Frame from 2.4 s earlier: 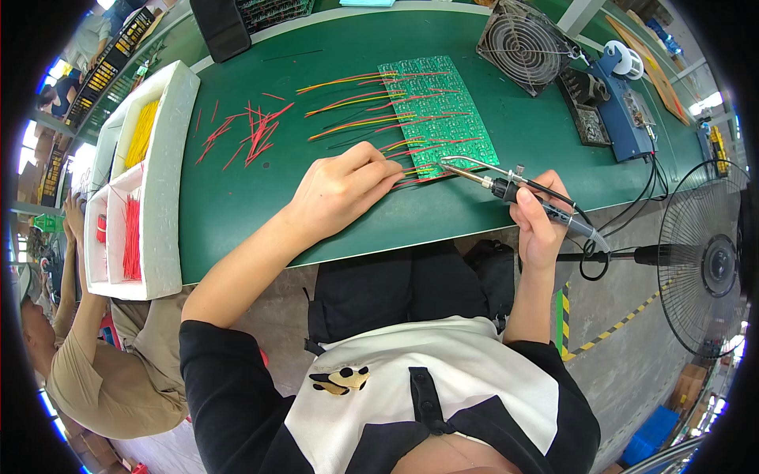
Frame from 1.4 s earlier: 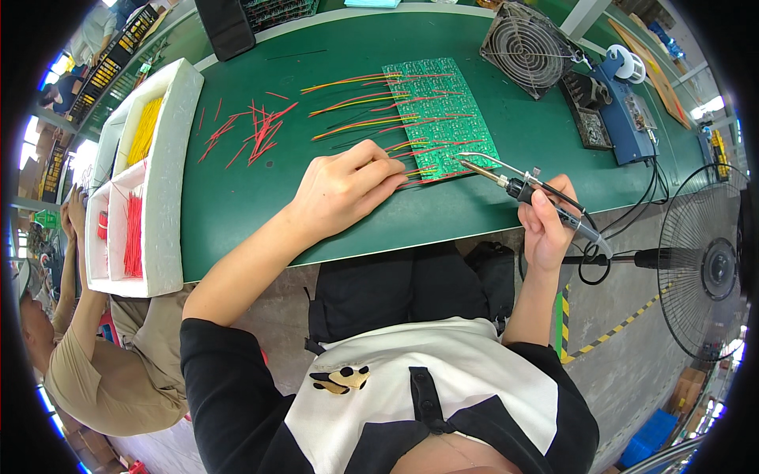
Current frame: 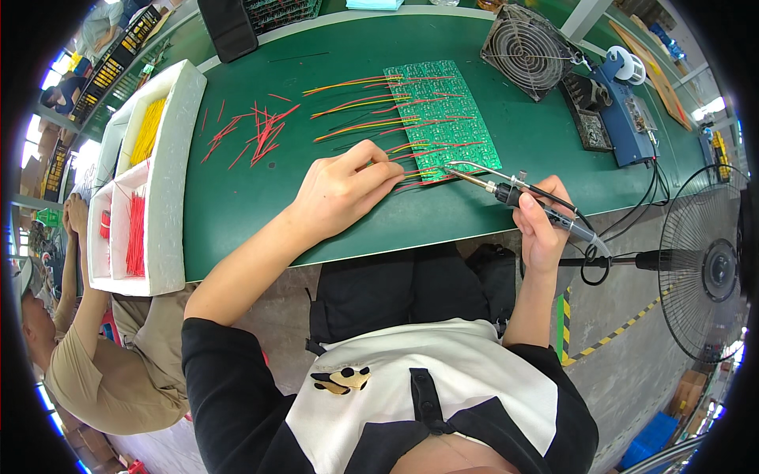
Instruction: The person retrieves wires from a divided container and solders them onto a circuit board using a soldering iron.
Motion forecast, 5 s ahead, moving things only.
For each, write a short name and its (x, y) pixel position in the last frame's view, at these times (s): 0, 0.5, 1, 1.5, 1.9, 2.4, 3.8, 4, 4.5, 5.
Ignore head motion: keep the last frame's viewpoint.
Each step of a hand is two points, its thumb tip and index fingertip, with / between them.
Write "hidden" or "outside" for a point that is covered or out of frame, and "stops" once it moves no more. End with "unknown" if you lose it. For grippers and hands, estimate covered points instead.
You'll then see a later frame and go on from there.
soldering iron: (522, 199) (522, 198) (527, 197) (559, 189) (639, 199) (641, 199) (615, 179) (642, 197) (602, 187) hidden
left hand: (391, 180)/(396, 172) (392, 180)/(396, 172) (392, 180)/(396, 172) (391, 180)/(396, 173) (391, 181)/(396, 173) (394, 181)/(399, 173) (387, 181)/(389, 176) (400, 186)/(398, 180) (348, 176)/(346, 171) (62, 259)/(59, 275)
right hand: (525, 195)/(533, 201) (524, 192)/(530, 197) (529, 191)/(534, 196) (566, 186)/(570, 192) (646, 201)/(641, 208) (645, 194)/(643, 202) (619, 181)/(618, 189) (638, 193)/(637, 200) (603, 181)/(599, 186) (568, 137)/(570, 149)

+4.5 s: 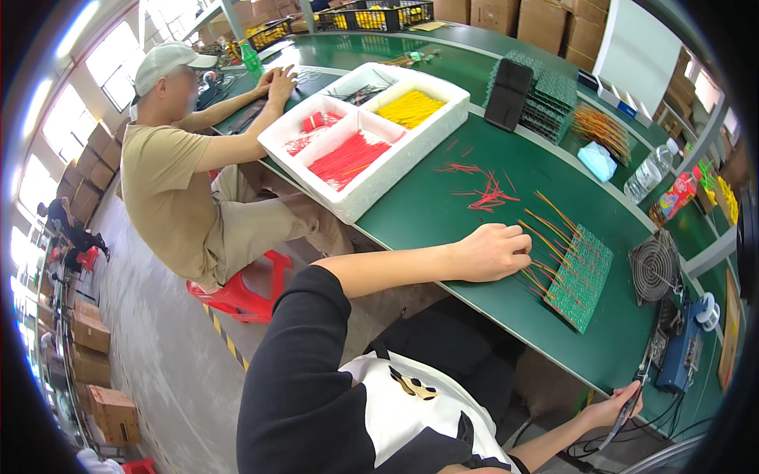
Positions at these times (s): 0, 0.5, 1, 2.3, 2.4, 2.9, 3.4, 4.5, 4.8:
soldering iron: (636, 389) hidden hidden (635, 342) stops
bunch of black wires: hidden hidden hidden hidden (363, 112) (365, 88) (350, 79) (343, 72) (345, 70)
left hand: (516, 267)/(519, 264) (376, 124)/(359, 126) unknown
right hand: (639, 384)/(634, 387) (639, 340)/(635, 349) (600, 298)/(598, 304) (641, 344)/(637, 348) (640, 347)/(637, 352) (635, 346)/(637, 350) (630, 351)/(635, 353) (638, 343)/(637, 349) (636, 341)/(636, 348)

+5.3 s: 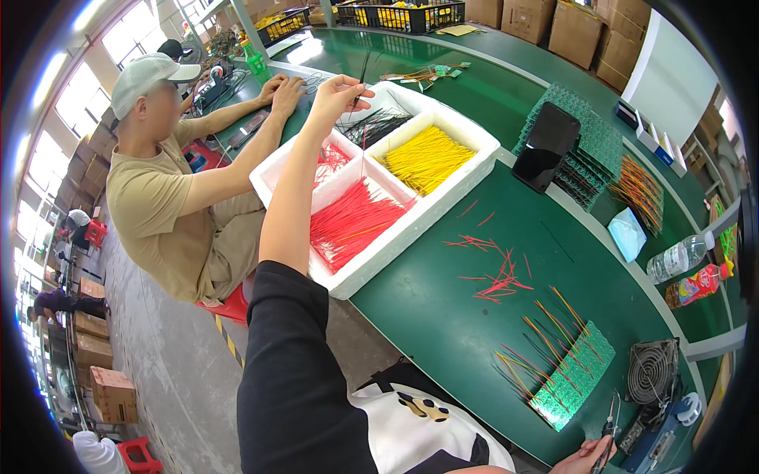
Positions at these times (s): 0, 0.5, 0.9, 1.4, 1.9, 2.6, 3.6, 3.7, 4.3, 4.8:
bunch of black wires: (359, 85) (361, 81) (361, 79) (363, 72) (357, 72) (346, 51) (419, 265) (428, 269) (501, 265) (589, 298)
left hand: (362, 86)/(363, 88) (362, 80)/(362, 80) (362, 77)/(362, 77) (361, 70)/(364, 71) (356, 70)/(359, 71) (360, 57)/(357, 49) (423, 262)/(430, 275) (433, 264)/(436, 278) (504, 278)/(498, 277) (590, 304)/(588, 298)

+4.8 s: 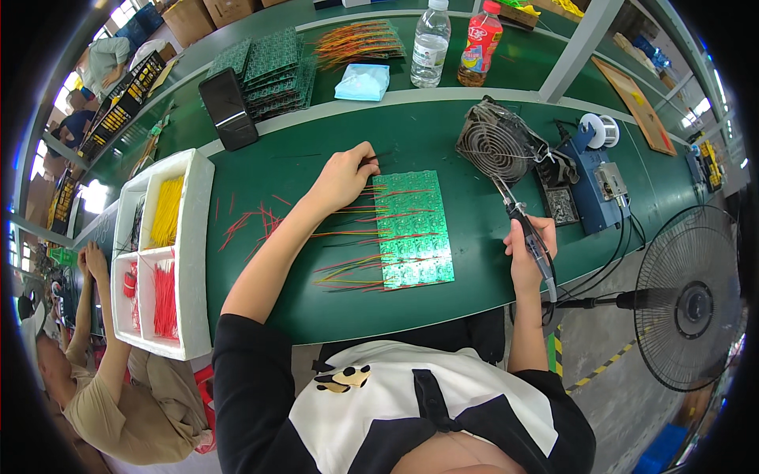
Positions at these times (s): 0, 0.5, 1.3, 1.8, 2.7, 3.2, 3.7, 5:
soldering iron: (525, 225) (523, 222) (480, 226) (469, 233) (466, 235) (494, 226) (521, 233) (472, 271)
bunch of black wires: (365, 161) (359, 190) (367, 208) (368, 211) (368, 211) (367, 211) (360, 196) (373, 235)
left hand: (371, 164)/(366, 161) (365, 196)/(366, 189) (374, 211)/(374, 201) (374, 214)/(376, 204) (373, 213)/(376, 204) (373, 212)/(376, 202) (355, 199)/(361, 191) (380, 236)/(381, 229)
right hand: (516, 219)/(523, 221) (514, 218)/(521, 217) (475, 225)/(484, 228) (459, 233)/(468, 233) (457, 236)/(466, 235) (489, 225)/(496, 228) (519, 229)/(522, 233) (459, 270)/(470, 264)

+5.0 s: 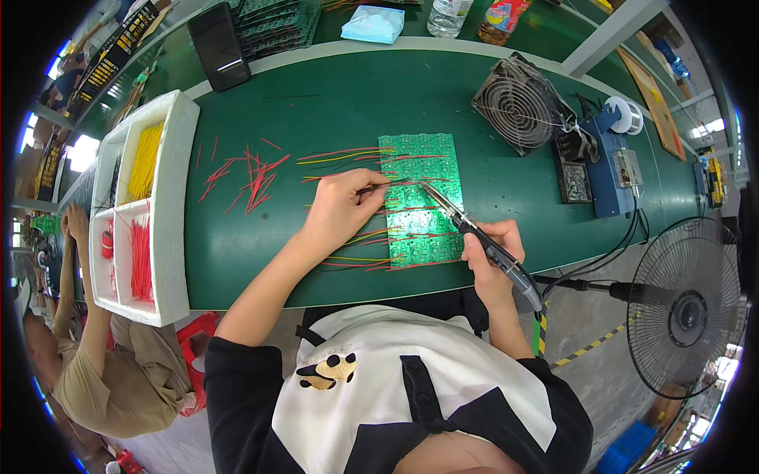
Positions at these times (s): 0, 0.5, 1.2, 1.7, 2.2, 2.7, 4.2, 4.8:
soldering iron: (480, 239) (480, 235) (477, 235) (485, 241) (539, 223) (539, 225) (482, 266) (483, 263)
bunch of black wires: (372, 188) (377, 189) (374, 188) (375, 187) (361, 183) (318, 202) (372, 210) (376, 204)
left hand: (380, 190)/(382, 182) (379, 191)/(385, 182) (379, 189)/(384, 179) (378, 189)/(384, 179) (372, 186)/(371, 174) (332, 196)/(329, 198) (383, 212)/(381, 209) (388, 207)/(380, 214)
right hand: (466, 237)/(478, 231) (466, 235)/(477, 228) (464, 234)/(474, 227) (472, 240)/(483, 234) (536, 219)/(540, 225) (533, 221)/(538, 223) (469, 265)/(483, 257) (472, 261)/(486, 255)

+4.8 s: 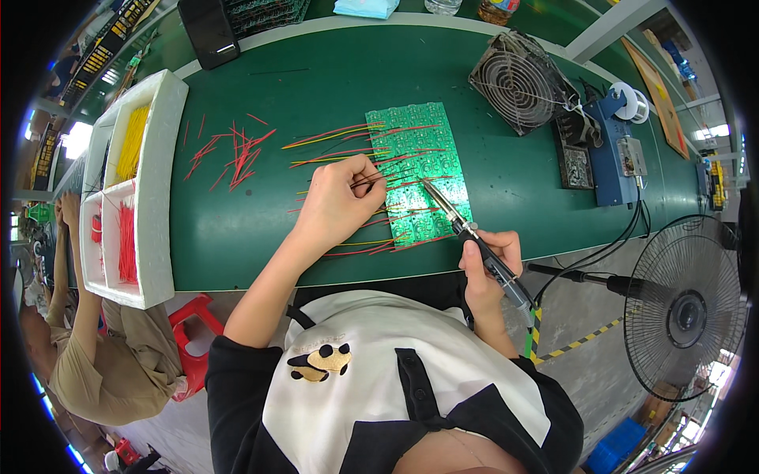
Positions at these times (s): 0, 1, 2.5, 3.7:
soldering iron: (477, 245) hidden (542, 210) (490, 196)
bunch of black wires: (365, 180) (363, 180) (336, 236) (349, 155)
left hand: (378, 184)/(368, 191) (376, 186)/(370, 190) (356, 222)/(353, 221) (361, 156)/(359, 153)

